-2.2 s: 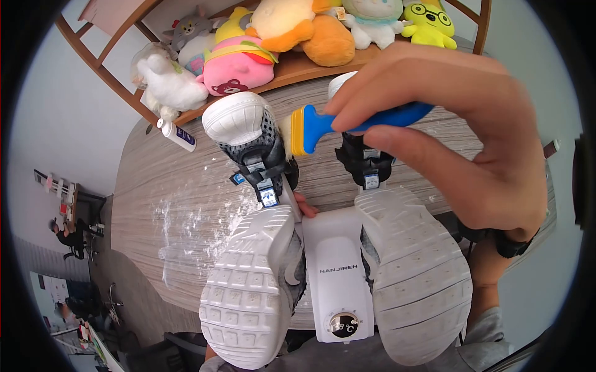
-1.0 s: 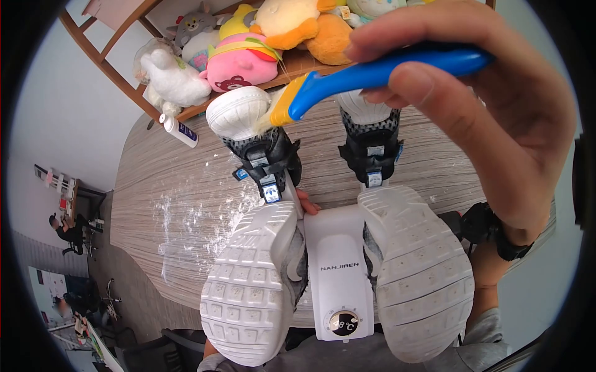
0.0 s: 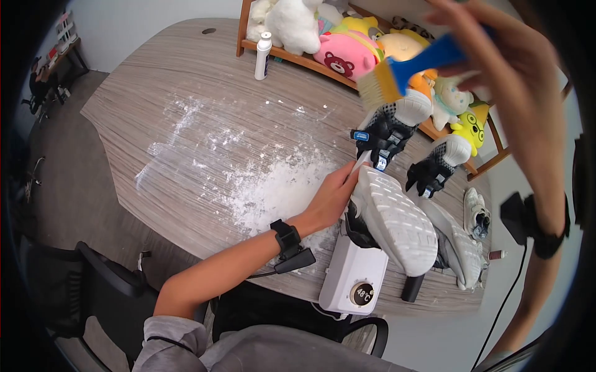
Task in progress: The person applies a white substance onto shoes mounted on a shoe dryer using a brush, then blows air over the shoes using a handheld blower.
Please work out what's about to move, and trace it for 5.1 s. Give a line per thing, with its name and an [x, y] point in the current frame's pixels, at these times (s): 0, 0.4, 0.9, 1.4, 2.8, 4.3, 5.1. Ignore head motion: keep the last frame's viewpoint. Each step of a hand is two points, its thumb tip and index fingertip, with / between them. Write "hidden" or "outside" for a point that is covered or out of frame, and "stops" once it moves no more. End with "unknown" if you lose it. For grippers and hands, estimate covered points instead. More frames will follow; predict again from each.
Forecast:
blue and yellow paintbrush: [417, 63] [389, 86] [393, 66] [344, 122] [444, 286] [417, 273] [417, 273]
black handheld blower with red rim: [414, 280] [414, 280] [414, 280] [414, 280] [414, 280] [425, 268] [484, 328]
left hand: [361, 167]/[371, 172] [359, 168]/[368, 167] [360, 168]/[363, 177] [360, 168]/[360, 177] [350, 172]/[363, 176] [348, 156]/[368, 169] [346, 157]/[364, 170]
right hand: [455, 41]/[442, 27] [381, 42]/[402, 49] [370, 5]/[405, 22] [326, 82]/[330, 81] [439, 310]/[441, 298] [423, 279]/[441, 274] [473, 340]/[477, 309]

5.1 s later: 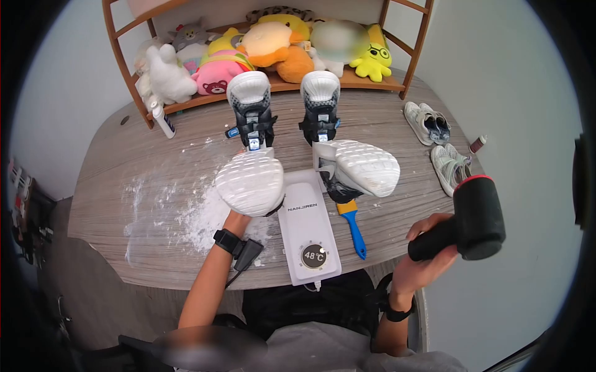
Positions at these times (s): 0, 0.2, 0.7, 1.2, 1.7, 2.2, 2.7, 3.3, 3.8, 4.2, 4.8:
black handheld blower with red rim: [468, 226] [467, 230] [432, 222] [402, 223] [390, 234] [363, 238] [359, 237] [359, 233] [363, 228] [368, 225] [376, 211]
left hand: [241, 155]/[266, 155] [249, 158]/[269, 158] [244, 160]/[267, 157] [262, 165]/[271, 158] [257, 171]/[265, 164] [245, 189]/[247, 174] [249, 191]/[253, 177] [255, 187]/[255, 177] [253, 190]/[254, 180] [250, 190]/[251, 178] [242, 195]/[243, 185]
right hand: [460, 248]/[445, 210] [467, 255]/[447, 204] [438, 242]/[404, 219] [420, 234]/[375, 227] [393, 241]/[358, 229] [352, 251]/[341, 242] [347, 257]/[338, 250] [355, 247]/[344, 238] [365, 236]/[349, 227] [392, 239]/[354, 217] [396, 216]/[366, 217]

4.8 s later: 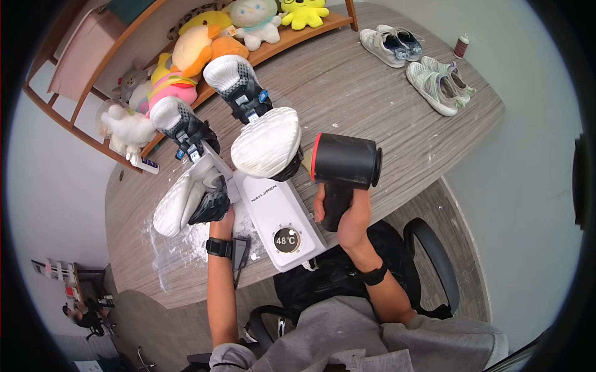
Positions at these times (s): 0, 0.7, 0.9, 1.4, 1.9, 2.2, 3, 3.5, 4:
black handheld blower with red rim: [343, 169] [337, 148] [336, 145] [321, 144] [330, 144] [332, 143] [381, 160] [363, 198] [283, 238]
right hand: [355, 173]/[320, 185] [358, 143]/[326, 171] [354, 141]/[325, 167] [337, 143]/[313, 166] [343, 140]/[315, 165] [344, 142]/[318, 165] [381, 165]/[345, 191] [359, 194]/[324, 207] [277, 253]/[283, 214]

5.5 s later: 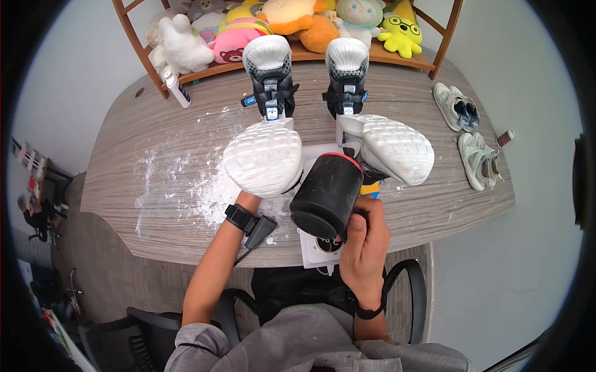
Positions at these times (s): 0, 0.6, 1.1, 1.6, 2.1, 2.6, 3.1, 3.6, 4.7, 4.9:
black handheld blower with red rim: [329, 198] [334, 202] [343, 214] [336, 204] [330, 199] [328, 214] [320, 233] [310, 237] [225, 213] [213, 208]
right hand: [345, 213]/[348, 208] [357, 211]/[352, 209] [359, 222]/[312, 226] [337, 218]/[305, 224] [327, 211]/[301, 214] [324, 221]/[294, 231] [315, 236]/[277, 247] [307, 241]/[270, 245] [245, 228]/[243, 228] [230, 219]/[233, 222]

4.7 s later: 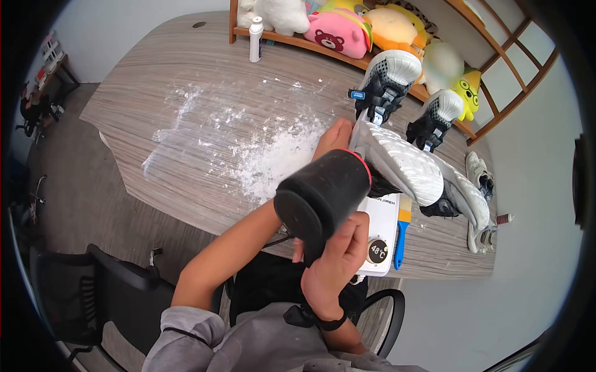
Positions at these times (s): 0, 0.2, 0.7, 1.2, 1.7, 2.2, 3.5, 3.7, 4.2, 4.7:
black handheld blower with red rim: [321, 197] [308, 186] [313, 174] [315, 200] [467, 309] [514, 151] [463, 145] [464, 150] [476, 150] [471, 155]
left hand: [347, 123]/[354, 133] [349, 125]/[356, 133] [344, 152]/[351, 123] [348, 125]/[357, 135] [343, 125]/[354, 136] unknown
right hand: [348, 221]/[332, 218] [333, 207]/[323, 209] [329, 194]/[323, 199] [338, 219]/[329, 218] [437, 325]/[435, 285] [515, 172]/[501, 150] [466, 163]/[452, 156] [468, 169]/[453, 162] [479, 163]/[460, 158] [472, 160]/[455, 162]

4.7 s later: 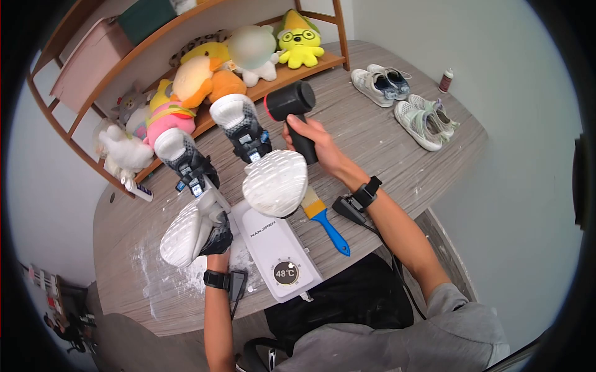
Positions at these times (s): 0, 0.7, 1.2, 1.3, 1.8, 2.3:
black handheld blower with red rim: [292, 111] [296, 121] [294, 127] [291, 128] [286, 127] [286, 118]
right hand: [294, 115]/[288, 133] [293, 121]/[294, 143] [293, 125]/[292, 144] [291, 125]/[291, 145] [290, 124]/[289, 146] [295, 118]/[294, 140]

